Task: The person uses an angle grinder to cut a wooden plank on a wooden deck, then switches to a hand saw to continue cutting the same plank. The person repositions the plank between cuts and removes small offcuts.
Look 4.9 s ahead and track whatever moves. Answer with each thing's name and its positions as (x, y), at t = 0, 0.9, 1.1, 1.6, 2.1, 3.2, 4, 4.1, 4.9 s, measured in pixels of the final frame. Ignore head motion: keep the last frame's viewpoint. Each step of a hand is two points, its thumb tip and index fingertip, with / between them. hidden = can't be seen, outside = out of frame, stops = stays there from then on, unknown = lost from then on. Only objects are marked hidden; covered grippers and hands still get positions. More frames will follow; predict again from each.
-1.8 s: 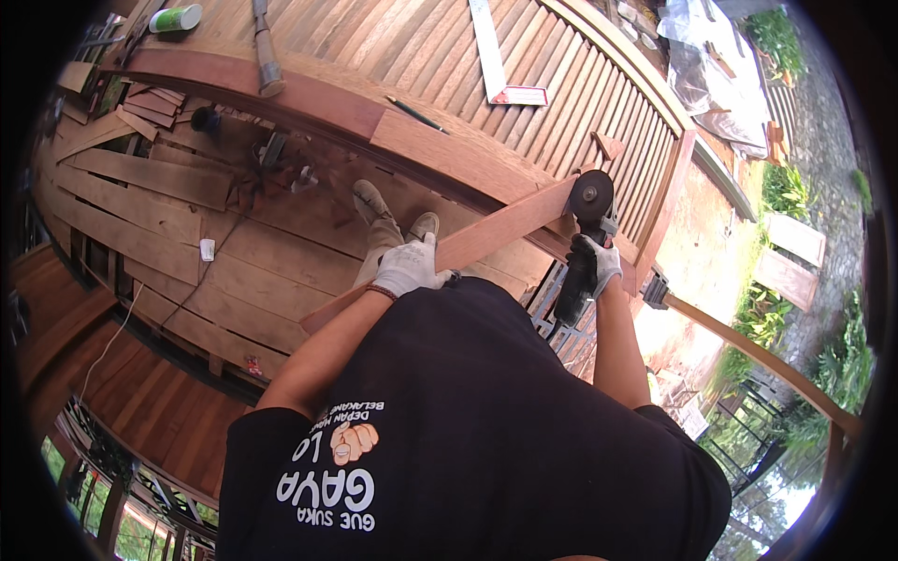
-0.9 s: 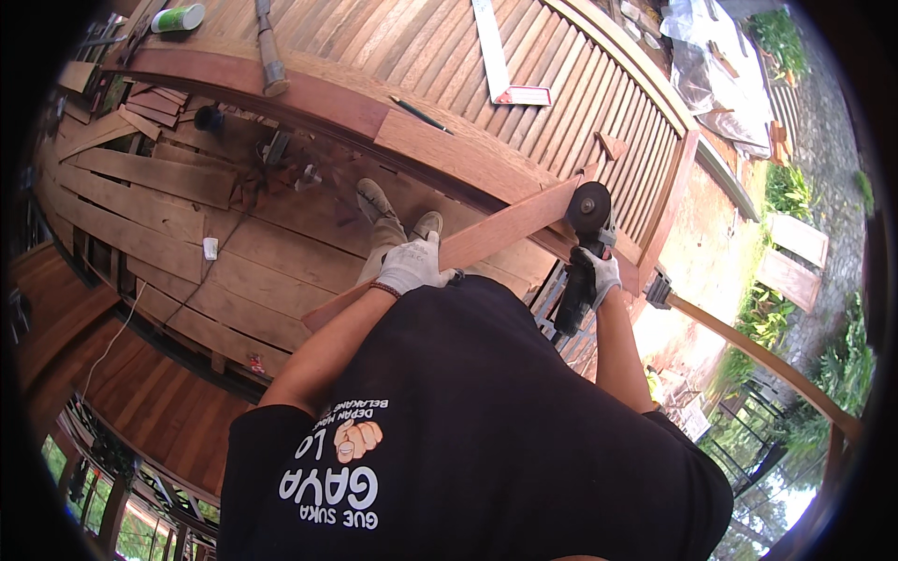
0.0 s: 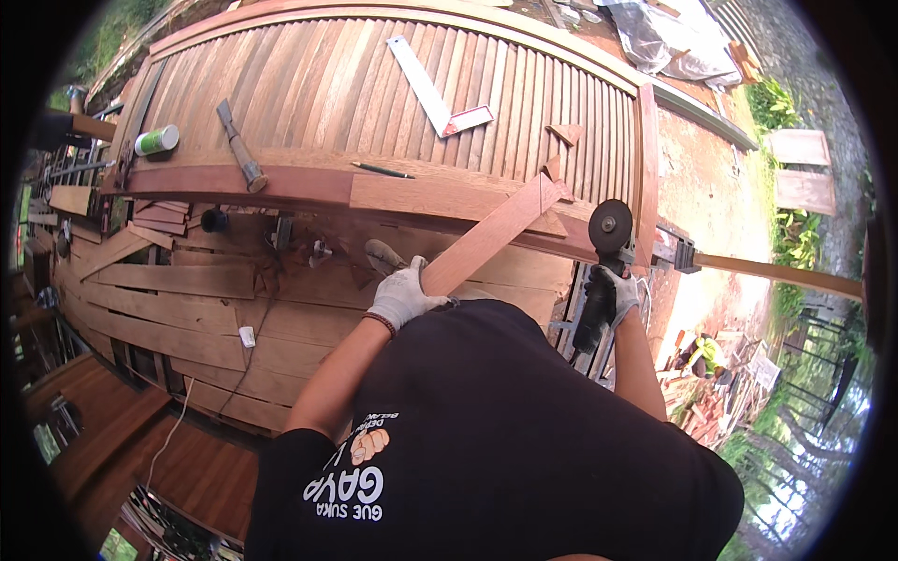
black angle grinder: (603, 272) (587, 365) (569, 390) (536, 434) (573, 406) (611, 287) (603, 243) (600, 246) (595, 242)
long reddish wooden plank: (452, 266) (431, 149) (452, 172) (467, 182) (497, 121) (407, 178) (415, 179) stops
left hand: (448, 302)/(420, 267) (412, 157)/(452, 142) (438, 148)/(475, 157) (489, 159)/(463, 118) (530, 133)/(514, 84) (500, 224)/(484, 182) stops
right hand: (596, 268)/(599, 266) (588, 356)/(590, 354) (566, 386)/(569, 384) (529, 426)/(533, 423) (570, 400)/(574, 397) (603, 284)/(607, 275) (592, 257)/(598, 243) (587, 254)/(593, 243) (590, 262)/(592, 248)

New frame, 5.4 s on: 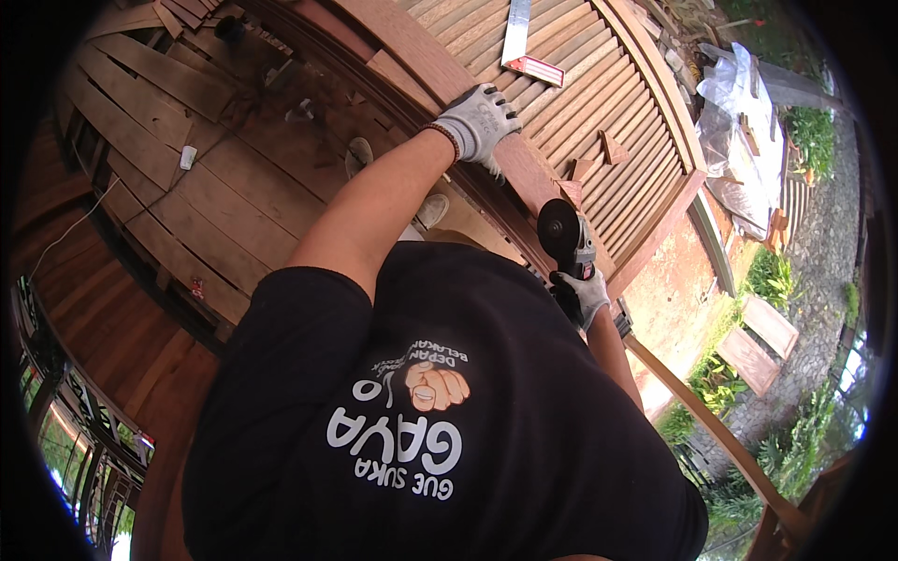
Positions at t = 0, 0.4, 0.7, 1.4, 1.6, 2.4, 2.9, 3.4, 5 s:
black angle grinder: (570, 258) (570, 258) (570, 258) (569, 256) (569, 257) (570, 255) (570, 251) (572, 243) (572, 233)
right hand: (554, 274)/(562, 264) (553, 274)/(563, 265) (553, 275)/(563, 266) (552, 274)/(563, 266) (551, 273)/(563, 264) (552, 274)/(564, 264) (554, 269)/(562, 259) (555, 260)/(562, 254) (557, 248)/(566, 240)

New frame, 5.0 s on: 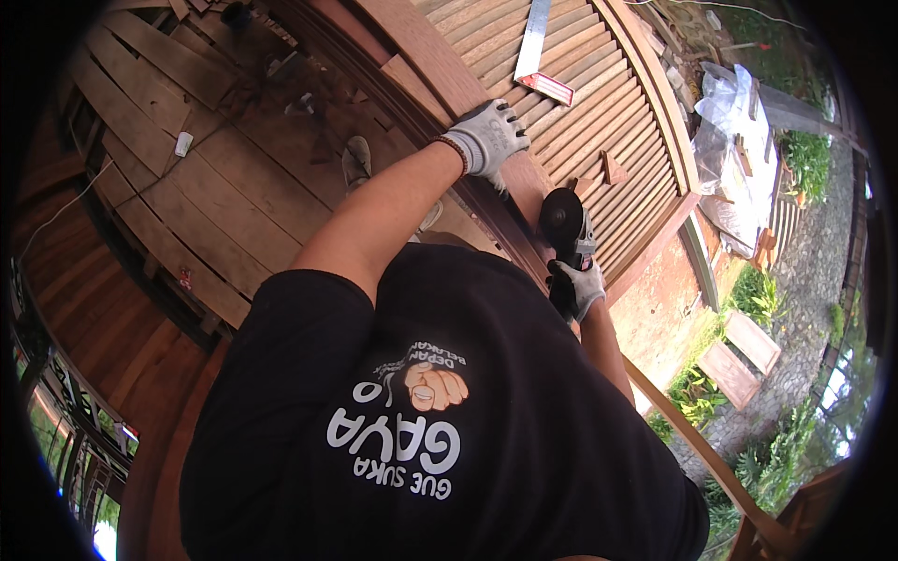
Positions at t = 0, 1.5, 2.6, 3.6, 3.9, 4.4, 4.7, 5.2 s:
black angle grinder: (568, 248) (566, 261) (573, 237) (567, 261) (565, 264) (579, 290) (605, 292) (608, 289)
left hand: (500, 189)/(518, 141) (500, 191)/(519, 141) (501, 190)/(520, 142) (500, 189)/(520, 141) (500, 189)/(521, 140) (499, 190)/(523, 139) (567, 299)/(562, 264) (558, 325)/(563, 299)
right hand: (552, 263)/(561, 255) (549, 278)/(556, 272) (555, 248)/(564, 242) (550, 277)/(559, 271) (548, 281)/(557, 275) (566, 297)/(571, 291) (615, 290)/(600, 278) (623, 304)/(606, 278)

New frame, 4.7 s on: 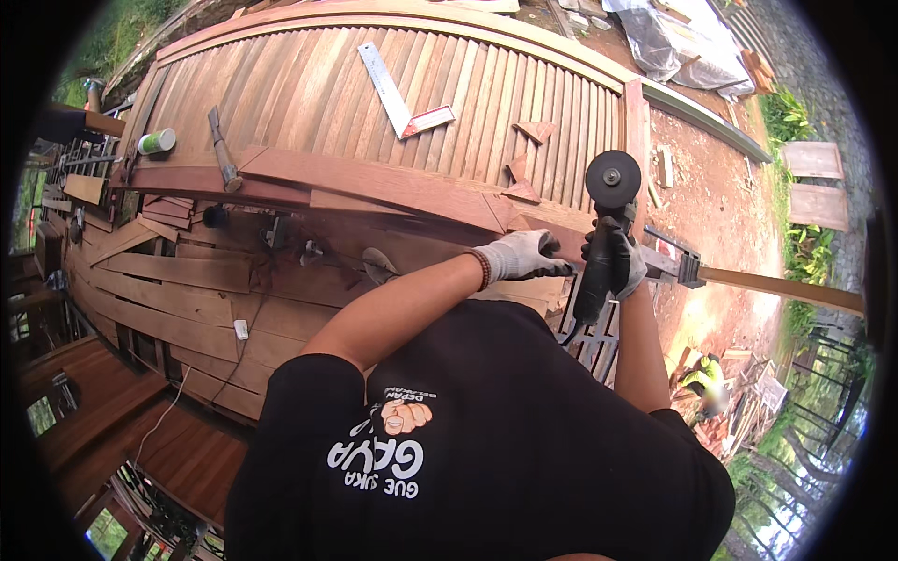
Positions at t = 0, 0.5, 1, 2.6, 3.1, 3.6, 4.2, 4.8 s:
black angle grinder: (605, 236) (636, 236) (605, 297) (428, 236) (403, 224) (406, 233) stops
left hand: (566, 267)/(551, 241) (587, 293)/(579, 267) (549, 323)/(543, 280) (407, 160)/(406, 147) (425, 179)/(411, 164) (432, 173)/(421, 147) (449, 195)/(436, 167) (262, 324)/(263, 331)
right hand: (614, 226)/(598, 226) (625, 234)/(594, 223) (562, 273)/(571, 272) (437, 247)/(444, 233) (409, 229)/(419, 219) (441, 247)/(453, 230) (512, 364)/(517, 357) (348, 312)/(351, 303)

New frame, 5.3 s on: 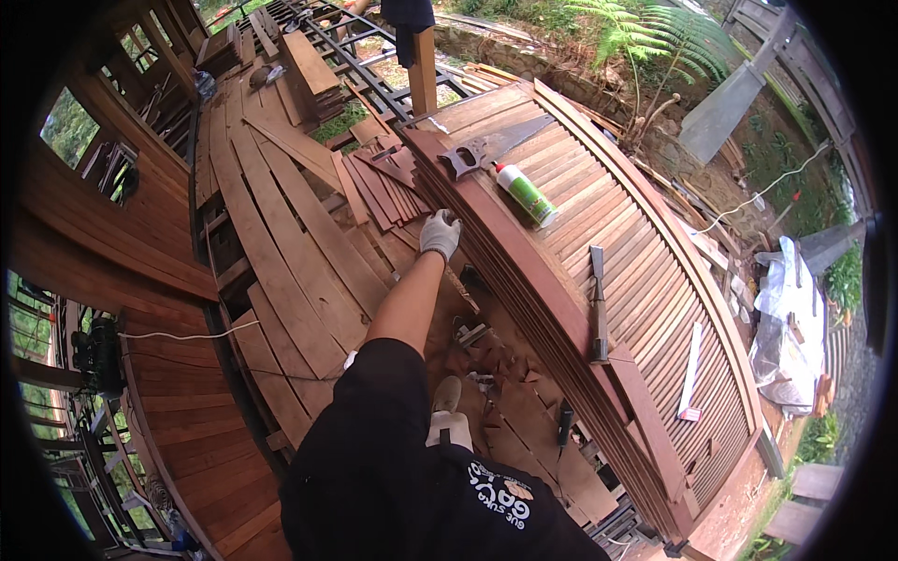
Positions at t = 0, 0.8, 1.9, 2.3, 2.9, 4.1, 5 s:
hand saw with wooden handle: (491, 144) (484, 137) outside outside (682, 526) (671, 535) (668, 531)
left hand: (458, 221)/(447, 212) (455, 157)/(446, 150) (587, 530)/(594, 523) (651, 470)/(678, 447) (660, 476)/(672, 449) (675, 442)/(668, 429) (675, 444)/(668, 435)
right hand: (560, 466)/(561, 465) (520, 520)/(518, 524) outside outside outside outside outside/(640, 557)

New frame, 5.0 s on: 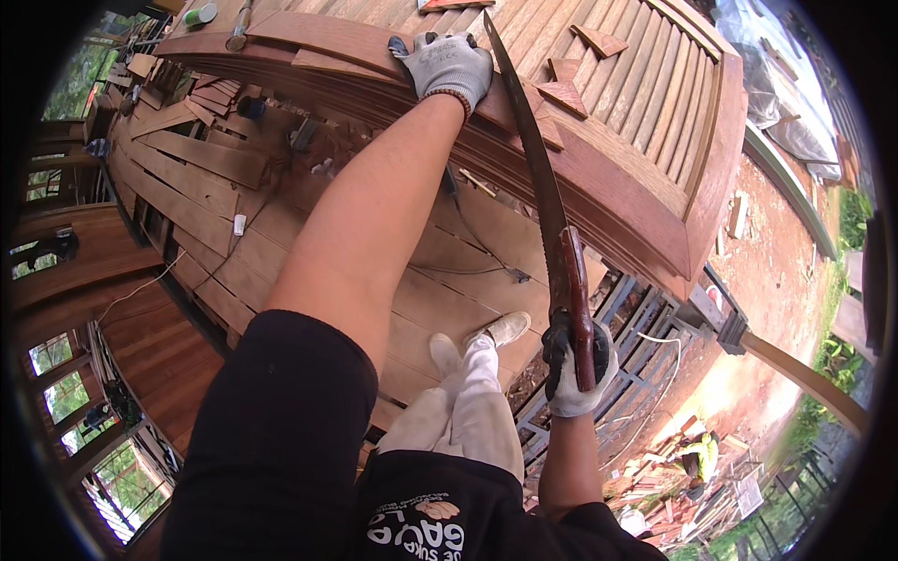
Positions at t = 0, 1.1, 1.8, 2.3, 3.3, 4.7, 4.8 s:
hand saw with wooden handle: (550, 208) (563, 248) (546, 182) (551, 222) (557, 204) (535, 173) (540, 159)
right hand: (556, 337)/(564, 320) (586, 389)/(575, 373) (559, 307)/(560, 293) (560, 364)/(563, 350) (568, 339)/(571, 323) (548, 327)/(551, 315) (546, 309)/(549, 299)

